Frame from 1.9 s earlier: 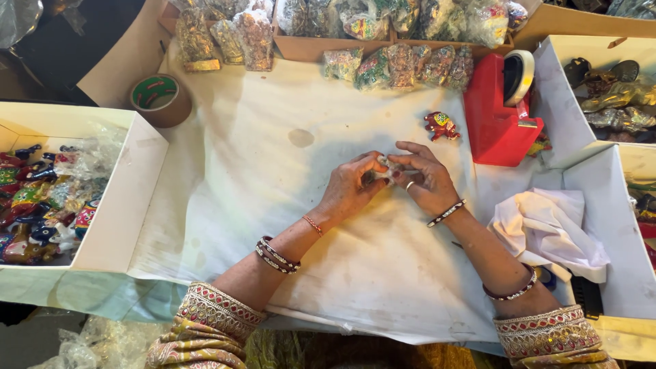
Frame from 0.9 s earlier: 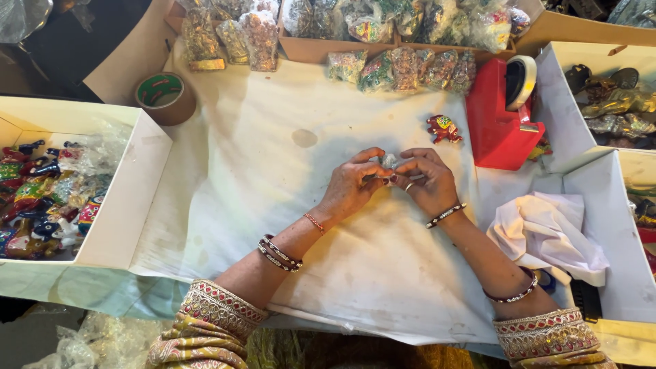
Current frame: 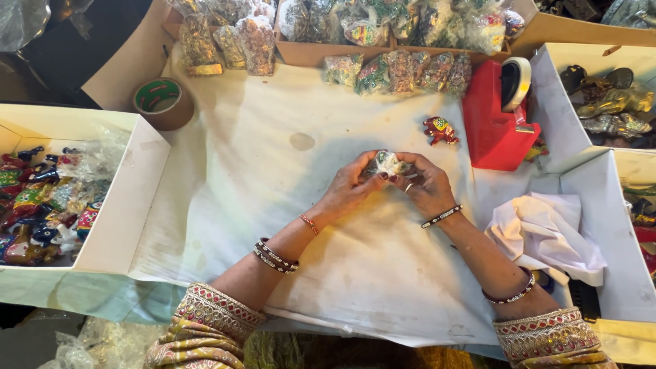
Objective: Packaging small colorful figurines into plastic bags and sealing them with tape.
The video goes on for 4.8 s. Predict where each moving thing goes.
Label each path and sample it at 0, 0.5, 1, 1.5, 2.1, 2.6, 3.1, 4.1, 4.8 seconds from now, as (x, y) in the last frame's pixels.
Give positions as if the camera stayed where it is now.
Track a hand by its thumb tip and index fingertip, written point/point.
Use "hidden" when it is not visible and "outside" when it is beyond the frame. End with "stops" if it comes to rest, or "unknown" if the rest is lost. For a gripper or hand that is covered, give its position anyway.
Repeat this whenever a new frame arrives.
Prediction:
strip of clear tape: hidden hidden hidden hidden (527, 108) (534, 116) (531, 139) stops
right hand: (392, 179)/(395, 158) (391, 181)/(395, 160) (508, 126)/(510, 121) (533, 116)/(534, 120) (530, 118)/(530, 119) (546, 123)/(545, 129) (542, 141)/(540, 149) (544, 162)/(536, 161) (528, 145)/(526, 149)

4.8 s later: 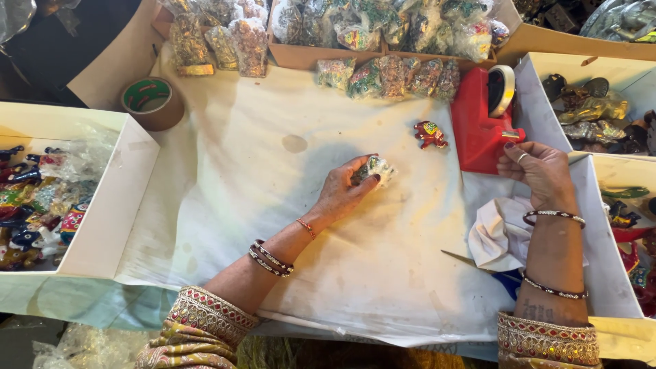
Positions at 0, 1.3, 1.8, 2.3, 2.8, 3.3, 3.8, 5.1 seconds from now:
strip of clear tape: (509, 141) (512, 142) (511, 146) (450, 159) (383, 173) hidden hidden hidden
left hand: (377, 178)/(376, 158) (378, 178)/(377, 158) (378, 177)/(377, 157) (378, 177)/(376, 157) (380, 184)/(380, 156) (375, 184)/(390, 160) (381, 183)/(388, 164) (369, 165)/(372, 147)
right hand: (510, 146)/(509, 150) (514, 149)/(514, 153) (509, 159)/(513, 164) (441, 170)/(440, 161) (384, 177)/(385, 186) (384, 176)/(383, 186) (385, 177)/(384, 186) (378, 180)/(388, 189)

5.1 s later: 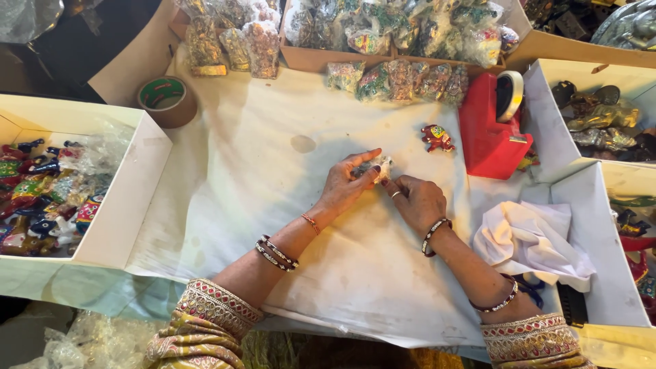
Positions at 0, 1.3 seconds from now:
right hand: (386, 185)/(396, 195) (403, 169)/(395, 161)

